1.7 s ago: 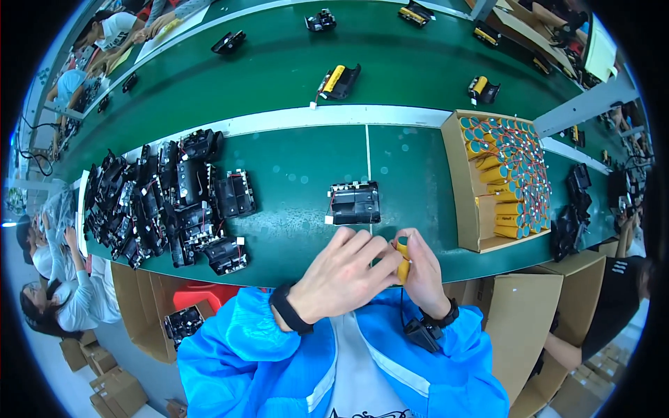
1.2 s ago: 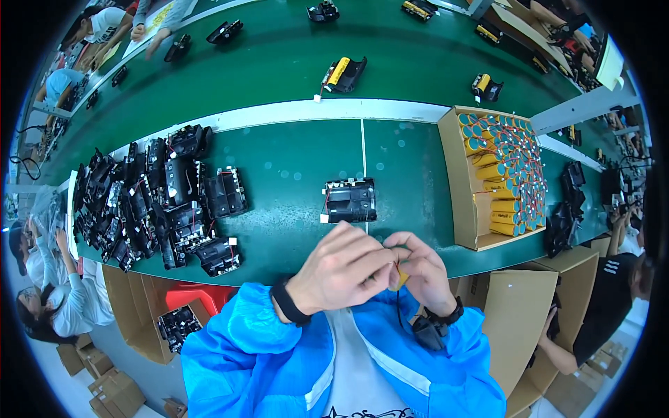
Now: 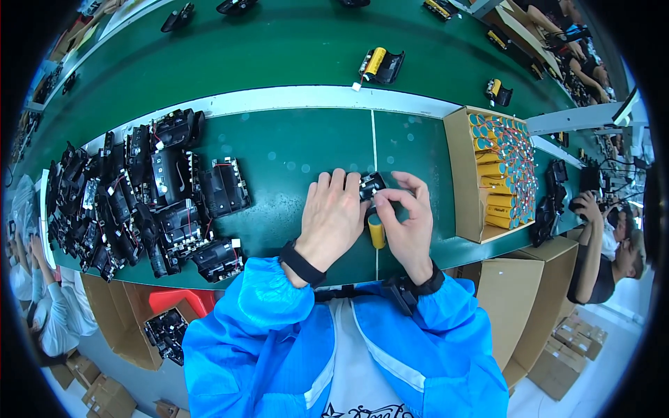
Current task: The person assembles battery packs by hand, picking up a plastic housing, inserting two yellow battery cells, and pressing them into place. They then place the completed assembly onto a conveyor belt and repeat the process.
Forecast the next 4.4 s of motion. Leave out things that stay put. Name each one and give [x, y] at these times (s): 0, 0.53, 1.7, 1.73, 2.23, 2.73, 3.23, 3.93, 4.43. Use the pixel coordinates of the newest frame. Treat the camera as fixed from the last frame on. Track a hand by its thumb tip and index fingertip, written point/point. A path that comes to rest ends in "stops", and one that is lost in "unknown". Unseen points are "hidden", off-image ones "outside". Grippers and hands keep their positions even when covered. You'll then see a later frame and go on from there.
yellow battery cell: [376, 231] [370, 235] [395, 223] [401, 218] [402, 197] [379, 196] [376, 195] [367, 194] [375, 181]
left hand: [359, 205]/[355, 184] [356, 202]/[355, 190] [364, 205]/[352, 182] [364, 205]/[351, 183] [366, 203]/[354, 189] [344, 214]/[347, 182] [332, 219]/[344, 201] [343, 211]/[344, 179] [353, 191]/[335, 183]
right hand: [380, 198]/[381, 193] [367, 196]/[369, 191] [392, 234]/[395, 211] [401, 228]/[403, 206] [382, 216]/[390, 192] [358, 212]/[367, 186] [356, 210]/[371, 181] [350, 215]/[369, 176] [363, 209]/[381, 171]

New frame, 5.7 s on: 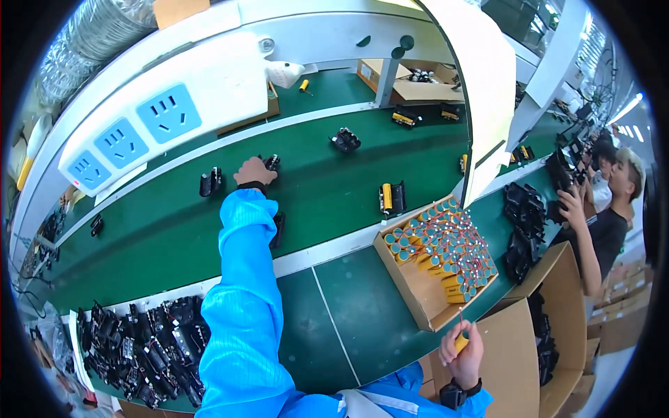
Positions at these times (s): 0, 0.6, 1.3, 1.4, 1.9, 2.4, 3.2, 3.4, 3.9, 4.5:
black plastic housing: [270, 164] [336, 328] [336, 323] [340, 325] [337, 324] [340, 324] [333, 318] [334, 314] [332, 309] [325, 316]
yellow battery cell: [460, 343] [382, 341] hidden hidden hidden [363, 343] [358, 315] [353, 315] [338, 320] [328, 320]
left hand: [277, 173]/[257, 164] [322, 322]/[341, 302] [337, 324]/[323, 309] [338, 334]/[328, 311] [335, 334]/[326, 310] [337, 335]/[328, 312] [331, 326]/[316, 307] [334, 324]/[317, 306] [332, 326]/[318, 304] [317, 338]/[319, 319]
right hand: [469, 326]/[457, 334] [373, 319]/[360, 323] [339, 319]/[335, 321] [339, 319]/[336, 317] [340, 324]/[338, 323] [340, 322]/[339, 322] [371, 315]/[361, 307] [366, 312]/[358, 301] [339, 328]/[336, 314] [328, 330]/[323, 313]

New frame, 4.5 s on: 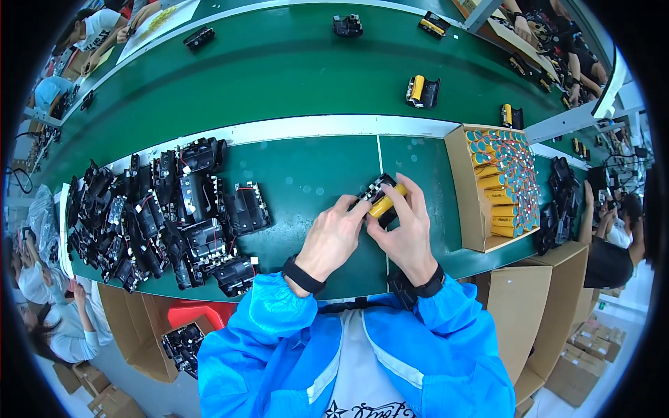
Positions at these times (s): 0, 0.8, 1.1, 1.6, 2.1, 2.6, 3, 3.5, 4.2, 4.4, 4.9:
black plastic housing: [379, 198] [383, 200] [382, 202] [383, 200] [383, 201] [358, 92] [374, 91] [406, 89] stops
yellow battery cell: [388, 201] [387, 197] [385, 198] [385, 200] [384, 189] [355, 83] [370, 82] [400, 82] stops
black plastic housing: [347, 25] [347, 25] [347, 25] [347, 25] [347, 25] [347, 25] [413, 20] [517, 119] [416, 210] [396, 209] [377, 208]
yellow battery cell: hidden hidden hidden hidden hidden [487, 177] [489, 267] [436, 245] [399, 248] [390, 248] [393, 246]
left hand: [357, 223]/[368, 201] [347, 223]/[367, 197] [347, 224]/[364, 195] [378, 197]/[367, 190] [363, 200]/[351, 185] [349, 92]/[334, 81] [370, 40]/[369, 39] [388, 174]/[385, 172] [367, 224]/[360, 192] [368, 223]/[363, 191] [371, 224]/[364, 197]
right hand: [375, 216]/[378, 193] [368, 215]/[377, 189] [368, 215]/[383, 184] [367, 213]/[389, 180] [453, 187]/[455, 184] [501, 175]/[497, 183] [528, 243]/[517, 245] [443, 206]/[430, 210] [387, 213]/[385, 208] [374, 214]/[374, 211] [374, 213]/[373, 209]

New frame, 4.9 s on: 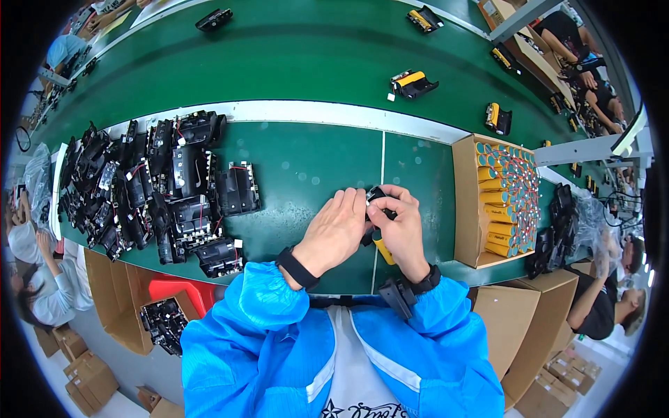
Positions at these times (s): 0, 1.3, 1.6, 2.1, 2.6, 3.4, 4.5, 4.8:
black plastic housing: [373, 209] [381, 206] [376, 201] [370, 205] [365, 207] [375, 176] [384, 107] [384, 107]
yellow battery cell: [384, 249] [402, 218] [383, 211] [374, 210] [365, 206] [373, 163] [370, 96] [370, 96]
black plastic housing: hidden hidden hidden hidden hidden hidden [224, 261] [287, 258]
yellow battery cell: hidden hidden hidden hidden hidden hidden [442, 272] [418, 272]
left hand: [364, 223]/[361, 193] [374, 219]/[359, 194] [362, 218]/[356, 188] [346, 233]/[358, 209] [345, 230]/[356, 201] [369, 175]/[344, 169] [228, 278]/[212, 262] [267, 273]/[272, 253]
right hand: [369, 211]/[369, 207] [394, 232]/[402, 215] [373, 227]/[377, 211] [362, 226]/[370, 205] [357, 224]/[365, 200] [493, 200]/[506, 194] [464, 242]/[444, 242] [437, 232]/[420, 229]

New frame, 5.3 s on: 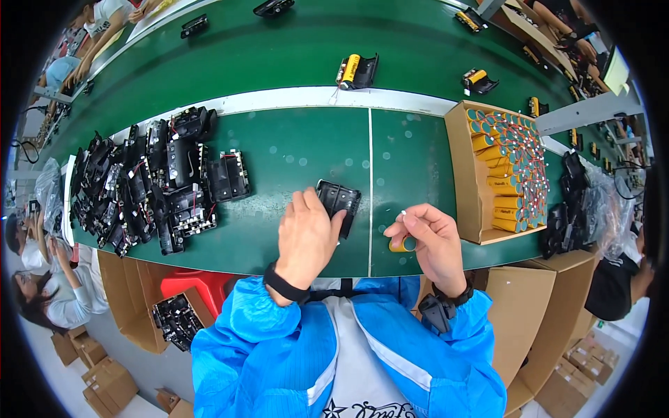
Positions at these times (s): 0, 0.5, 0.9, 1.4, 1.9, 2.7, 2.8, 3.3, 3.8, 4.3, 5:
black plastic housing: [338, 206] [338, 195] [330, 192] [329, 190] [334, 189] [339, 175] [339, 170] [330, 169] [327, 176] [338, 172] [369, 107]
yellow battery cell: [402, 243] hidden hidden hidden [356, 217] [359, 187] [345, 180] [341, 181] [336, 176] [342, 176] [364, 92]
left hand: [327, 211]/[310, 182] [338, 210]/[328, 172] [339, 210]/[332, 172] [336, 210]/[334, 174] [340, 211]/[330, 168] [345, 204]/[332, 163] [343, 206]/[333, 163] [325, 212]/[337, 183] [314, 208]/[336, 186] [336, 193]/[331, 179] [355, 117]/[341, 108]
right hand: [407, 214]/[397, 215] [345, 198]/[344, 192] [344, 197]/[343, 192] [344, 191]/[344, 191] [368, 234]/[368, 224] [363, 213]/[366, 187] [351, 213]/[353, 187] [346, 208]/[345, 185] [339, 205]/[349, 181] [333, 200]/[359, 167] [493, 157]/[506, 147]

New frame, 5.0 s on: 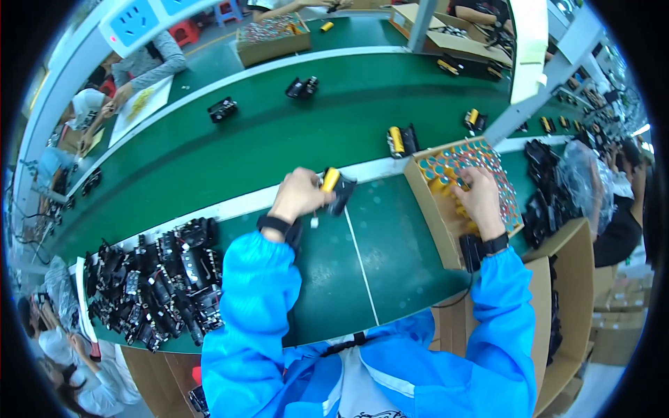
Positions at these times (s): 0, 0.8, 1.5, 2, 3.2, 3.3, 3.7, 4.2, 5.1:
black plastic housing: [337, 192] [344, 149] stops
yellow battery cell: [329, 182] [338, 147] stops
black plastic housing: [302, 89] [309, 97] [339, 258] [337, 254] [366, 270] [367, 270] [366, 270] [363, 260] [369, 256]
yellow battery cell: hidden hidden [466, 256] [395, 298] [391, 294] [390, 293] [380, 291] [383, 294] [387, 280]
left hand: [330, 199]/[317, 193] [306, 104]/[308, 102] [335, 289]/[336, 285] [376, 300]/[375, 284] [365, 279]/[354, 253] [364, 279]/[352, 253] [357, 281]/[350, 253] [359, 275]/[350, 250] [363, 272]/[349, 252]
right hand: [456, 188]/[464, 175] [480, 228]/[484, 226] [475, 233]/[453, 242] [406, 269]/[378, 279] [401, 265]/[388, 270] [402, 269]/[390, 272] [381, 273]/[378, 271] [364, 265]/[362, 262] [385, 283]/[384, 274]

